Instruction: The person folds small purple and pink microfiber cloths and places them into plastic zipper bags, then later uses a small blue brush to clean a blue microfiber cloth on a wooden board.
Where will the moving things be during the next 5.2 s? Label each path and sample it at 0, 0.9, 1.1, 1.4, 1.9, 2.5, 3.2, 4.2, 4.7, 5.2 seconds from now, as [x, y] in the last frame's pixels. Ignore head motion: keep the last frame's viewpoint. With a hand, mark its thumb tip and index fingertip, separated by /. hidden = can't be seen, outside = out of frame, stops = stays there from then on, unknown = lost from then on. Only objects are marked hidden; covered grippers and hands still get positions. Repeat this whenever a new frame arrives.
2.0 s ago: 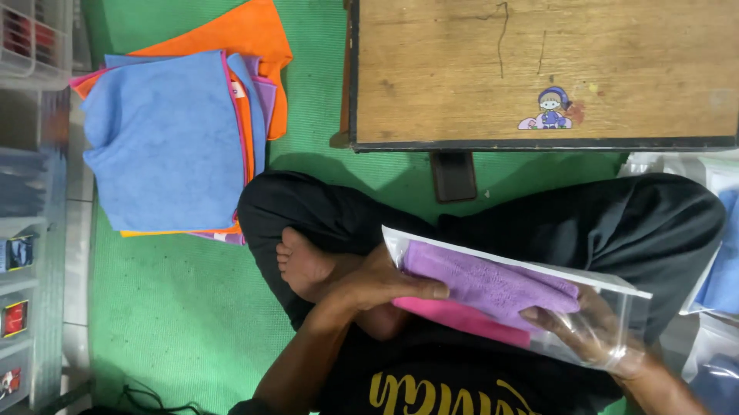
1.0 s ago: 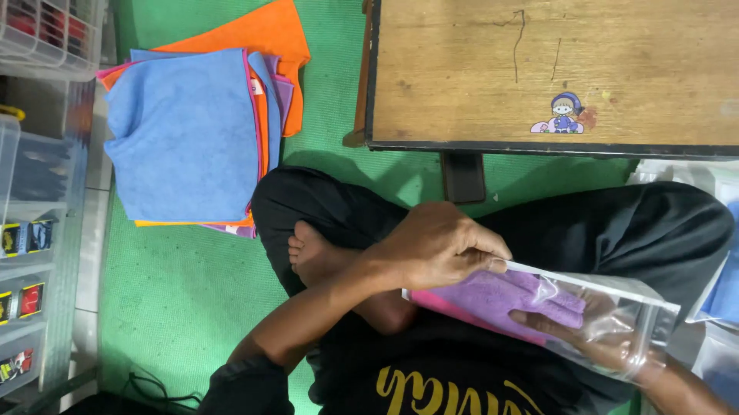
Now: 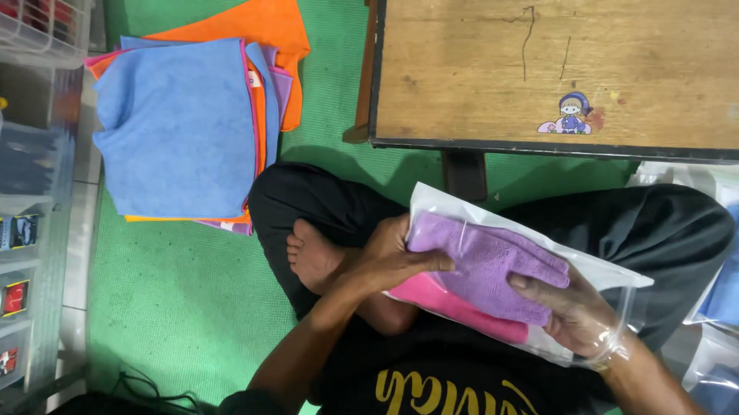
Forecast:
clear and white zipper bag: [514, 277] [511, 272] [501, 267] [493, 271] [491, 279] [475, 254] [475, 233] outside outside outside
purple microfiber cloth: [488, 265] [496, 247] [481, 245] [476, 250] [475, 257] [456, 235] [441, 225] [599, 90] [615, 108] [621, 66]
pink microfiber cloth: [456, 307] [469, 301] [462, 300] [459, 302] [455, 309] [477, 289] [479, 277] outside [708, 209] [660, 145]
left hand: [452, 265]/[450, 231] [454, 283]/[453, 235] [441, 269]/[444, 244] [432, 261]/[432, 257] [429, 258]/[428, 257] [409, 248]/[411, 241] [388, 251]/[411, 246] unknown
right hand: [519, 288]/[507, 249] [540, 256]/[531, 251] [545, 282]/[534, 261] [557, 303]/[535, 262] [567, 312]/[529, 278] [580, 285]/[557, 265] [622, 294]/[617, 268] unknown

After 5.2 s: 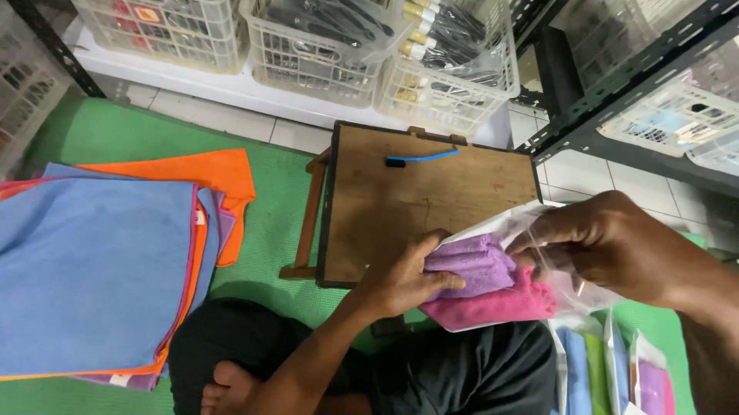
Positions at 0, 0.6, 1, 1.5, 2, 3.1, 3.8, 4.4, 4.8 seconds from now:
clear and white zipper bag: [514, 271] [481, 273] [475, 275] [476, 270] [438, 253] [414, 236] [418, 240] [451, 247] [445, 251]
purple microfiber cloth: [471, 265] [454, 265] [451, 267] [451, 260] [410, 252] [392, 223] [384, 254] [402, 261] [398, 263]
pink microfiber cloth: [494, 304] [474, 305] [465, 304] [459, 300] [440, 292] [420, 262] [427, 277] [452, 285] [447, 290]
left hand: [464, 286]/[459, 257] [455, 279]/[452, 243] [451, 284]/[451, 239] [455, 276]/[441, 257] [424, 236]/[411, 231] [395, 231]/[403, 199] [397, 201]/[388, 185] [389, 200]/[385, 200] [383, 201]/[380, 200]
right hand: [552, 263]/[516, 242] [489, 269]/[484, 263] [490, 275]/[480, 262] [501, 275]/[492, 257] [499, 221]/[495, 200] [403, 263]/[419, 220] [491, 220]/[493, 212] [542, 248]/[549, 240] [518, 246]/[527, 244]

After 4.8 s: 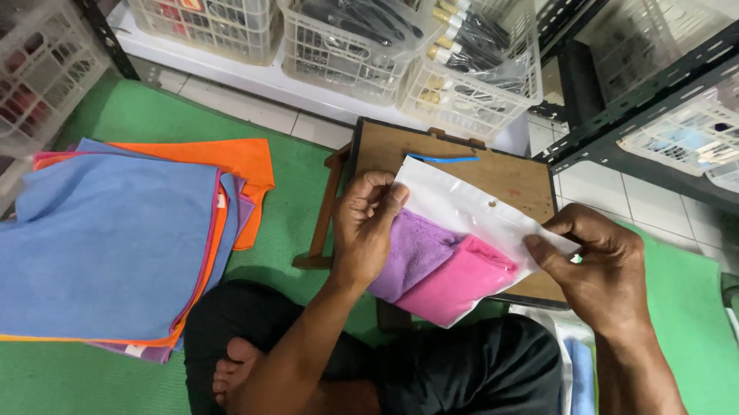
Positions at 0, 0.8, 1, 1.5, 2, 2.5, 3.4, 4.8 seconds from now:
clear and white zipper bag: [460, 242] [441, 245] [443, 247] [435, 252] [436, 259] [440, 261] [444, 241] outside
purple microfiber cloth: [412, 251] [401, 254] [406, 255] [411, 260] [416, 269] [424, 272] [406, 259] outside
pink microfiber cloth: [458, 280] [444, 284] [446, 281] [441, 283] [444, 290] [447, 293] [452, 269] outside
left hand: [403, 188]/[400, 188] [402, 192]/[404, 192] [412, 201]/[409, 198] [420, 207]/[420, 208] [432, 217]/[429, 219] [438, 224]/[434, 227] [396, 200]/[399, 218] [589, 405]/[595, 398]
right hand: [531, 243]/[539, 241] [507, 245]/[512, 245] [501, 255]/[505, 256] [475, 243]/[485, 237] [459, 237]/[472, 239] [452, 234]/[453, 229] [511, 242]/[514, 235] outside

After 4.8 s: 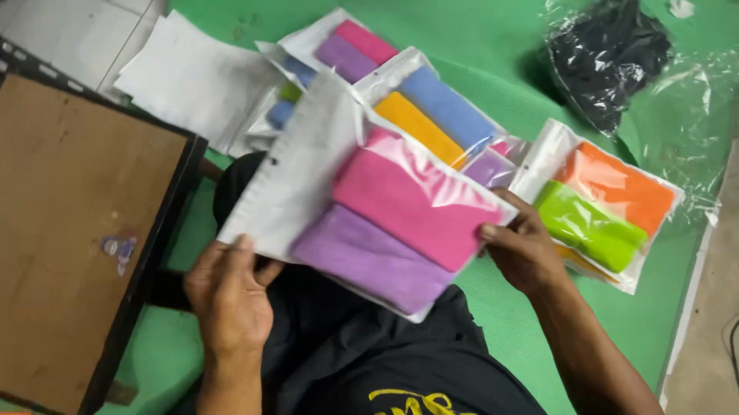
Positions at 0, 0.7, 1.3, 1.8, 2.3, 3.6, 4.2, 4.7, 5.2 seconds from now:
clear and white zipper bag: [364, 202] [652, 231] [582, 204] hidden hidden hidden hidden hidden hidden
purple microfiber cloth: [372, 261] [655, 263] [598, 227] hidden hidden hidden hidden hidden hidden
pink microfiber cloth: [418, 198] [687, 210] [593, 174] hidden hidden hidden hidden hidden hidden
blue microfiber cloth: outside outside outside outside outside outside outside [37, 393] [8, 351]
left hand: [242, 245]/[243, 229] [535, 237]/[535, 232] [499, 223]/[501, 227] [246, 306]/[253, 295] outside outside unknown
right hand: [481, 230]/[473, 203] outside unknown

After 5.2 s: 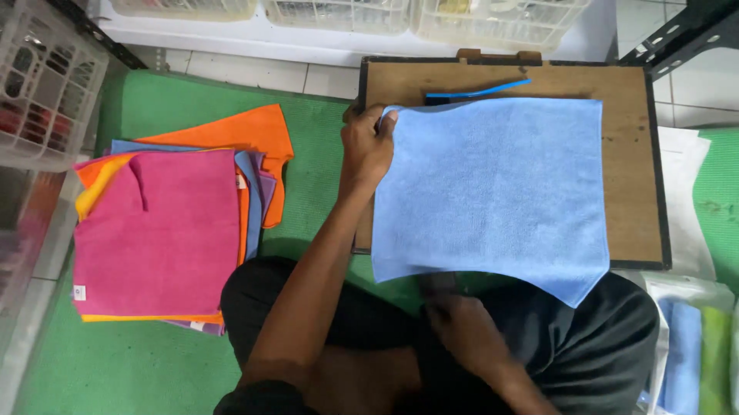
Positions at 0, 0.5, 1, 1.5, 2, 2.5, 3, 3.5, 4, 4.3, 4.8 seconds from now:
blue microfiber cloth: [491, 194] [490, 185] [489, 170] [488, 181] [479, 183] [482, 191] [480, 199] [478, 217] [487, 201] [486, 198] [481, 198]
small blue brush: [477, 92] [477, 92] [477, 92] [477, 92] [477, 92] [486, 97] [584, 74] [563, 77] [419, 117] [451, 115] [409, 122]
left hand: [393, 113]/[388, 112] [401, 177]/[381, 144] [405, 256]/[385, 248] [410, 235]/[401, 223] [427, 158]/[418, 122] [413, 150]/[398, 111] [383, 115]/[390, 85] [381, 103]/[386, 87] [399, 134]/[383, 99] [396, 134]/[384, 97] [403, 131]/[389, 93]
right hand: [436, 308]/[438, 284] [420, 258]/[443, 240] [419, 299]/[458, 258] [562, 161]/[578, 136] [546, 142]/[558, 110] [514, 104]/[501, 79] [578, 101]/[590, 92] [579, 90]/[589, 81] [442, 135]/[436, 124] [483, 146]/[479, 125] [460, 161]/[454, 148]

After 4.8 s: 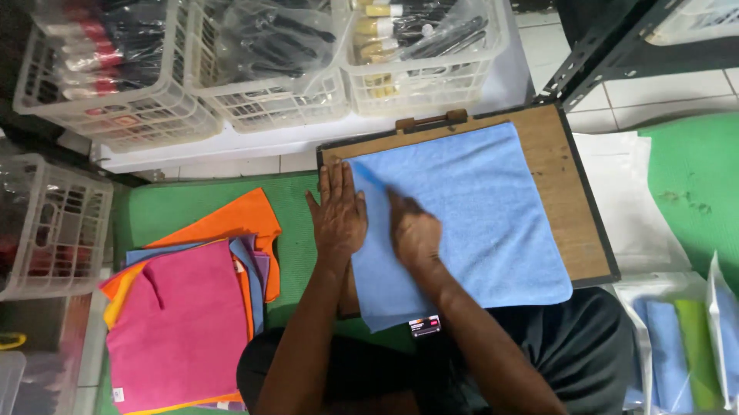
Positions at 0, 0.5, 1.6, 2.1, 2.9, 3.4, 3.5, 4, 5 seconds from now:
blue microfiber cloth: [456, 225] [459, 228] [455, 225] [458, 225] [452, 225] [448, 224] [456, 228] [444, 234] [442, 217]
small blue brush: [371, 176] [372, 189] [381, 205] [400, 207] [550, 205] [540, 210] [630, 221] [516, 135] [579, 202]
left hand: [360, 194]/[342, 164] [367, 193]/[346, 162] [361, 195]/[344, 165] [364, 195]/[346, 164] [364, 192]/[345, 163] [365, 192]/[347, 162] [366, 193]/[347, 162] [349, 161]/[350, 159] [372, 210]/[360, 179]
right hand: [417, 208]/[411, 197] [415, 212]/[409, 200] [420, 232]/[410, 215] [449, 242]/[443, 219] [569, 238]/[567, 225] [564, 259]/[562, 247] [618, 253]/[617, 242] [521, 155]/[539, 155] [558, 230]/[556, 220]

